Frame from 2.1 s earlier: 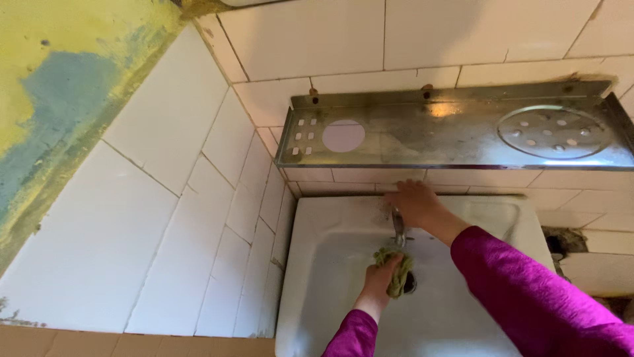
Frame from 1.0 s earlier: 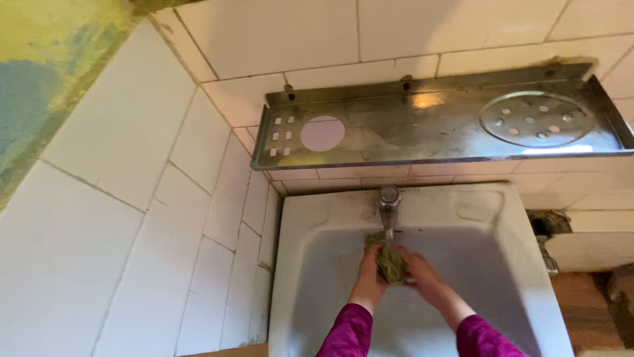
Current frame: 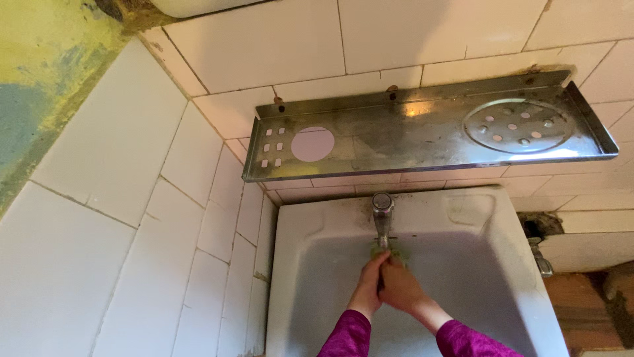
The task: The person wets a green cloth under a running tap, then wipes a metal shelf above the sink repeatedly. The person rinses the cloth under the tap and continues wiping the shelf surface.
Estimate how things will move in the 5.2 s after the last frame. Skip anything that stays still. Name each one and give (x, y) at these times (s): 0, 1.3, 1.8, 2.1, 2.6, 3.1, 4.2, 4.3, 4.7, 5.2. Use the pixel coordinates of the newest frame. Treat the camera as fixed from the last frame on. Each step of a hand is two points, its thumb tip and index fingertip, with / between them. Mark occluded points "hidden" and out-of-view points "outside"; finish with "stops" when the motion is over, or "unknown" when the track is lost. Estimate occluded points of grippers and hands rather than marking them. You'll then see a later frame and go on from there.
green cloth: (390, 257) (384, 265) (382, 266) (380, 268) (386, 272) (380, 264) stops
left hand: (377, 252)/(390, 259) (356, 251)/(367, 257) (351, 248)/(352, 259) (356, 256)/(379, 254) (362, 250)/(376, 251) (360, 246)/(374, 250) (369, 242)/(382, 250) (368, 244)/(377, 254) (368, 246)/(390, 248) (370, 253)/(385, 249)
right hand: (382, 286)/(379, 269) (401, 247)/(390, 247) (394, 248)/(386, 249) (393, 246)/(382, 248) (386, 259)/(384, 249) (390, 243)/(390, 241) (389, 249)/(383, 249) (391, 249)/(384, 248) (382, 255)/(385, 248) (397, 247)/(387, 247)

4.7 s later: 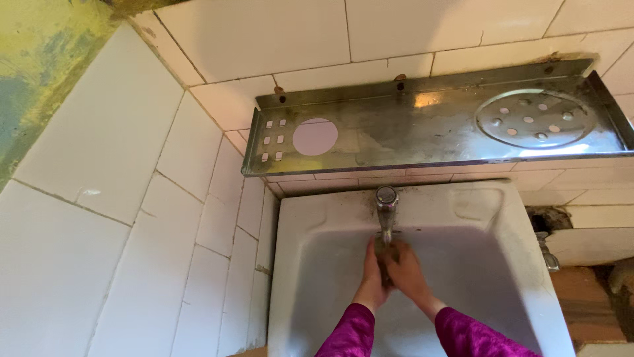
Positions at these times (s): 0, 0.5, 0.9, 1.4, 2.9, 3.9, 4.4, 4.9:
left hand: (369, 243)/(392, 245) (372, 250)/(387, 246) (371, 247)/(376, 249) (376, 244)/(394, 255) (371, 239)/(392, 260) (374, 244)/(381, 248) (379, 250)/(369, 252) (372, 247)/(385, 257)
right hand: (384, 252)/(387, 245) (400, 244)/(389, 244) (393, 247)/(393, 236) (385, 248)/(387, 236) (388, 248)/(380, 258) (396, 239)/(400, 250) (399, 238)/(395, 244) (392, 247)/(382, 247)

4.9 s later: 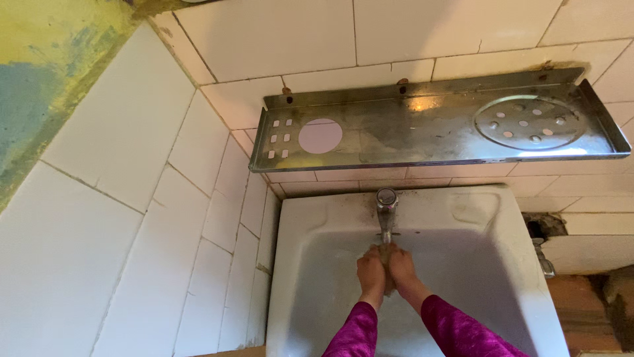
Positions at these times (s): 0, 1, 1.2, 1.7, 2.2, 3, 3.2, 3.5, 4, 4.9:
green cloth: (386, 264) (386, 270) (386, 272) (376, 277) (370, 280) (395, 314) (405, 313) (402, 304) (396, 290) (395, 286)
left hand: (372, 246)/(384, 256) (385, 259)/(380, 259) (388, 286)/(385, 263) (372, 266)/(377, 267) (368, 267)/(370, 267) (408, 306)/(413, 288) (425, 320)/(418, 291) (396, 296)/(392, 286) (389, 290)/(388, 276) (364, 254)/(363, 276)
right hand: (391, 247)/(381, 247) (380, 210)/(390, 198) (383, 219)/(369, 195) (386, 213)/(377, 199) (374, 202)/(389, 204) (405, 320)/(379, 276) (412, 300)/(391, 270) (404, 285)/(400, 269) (399, 296)/(399, 296) (407, 299)/(404, 279)

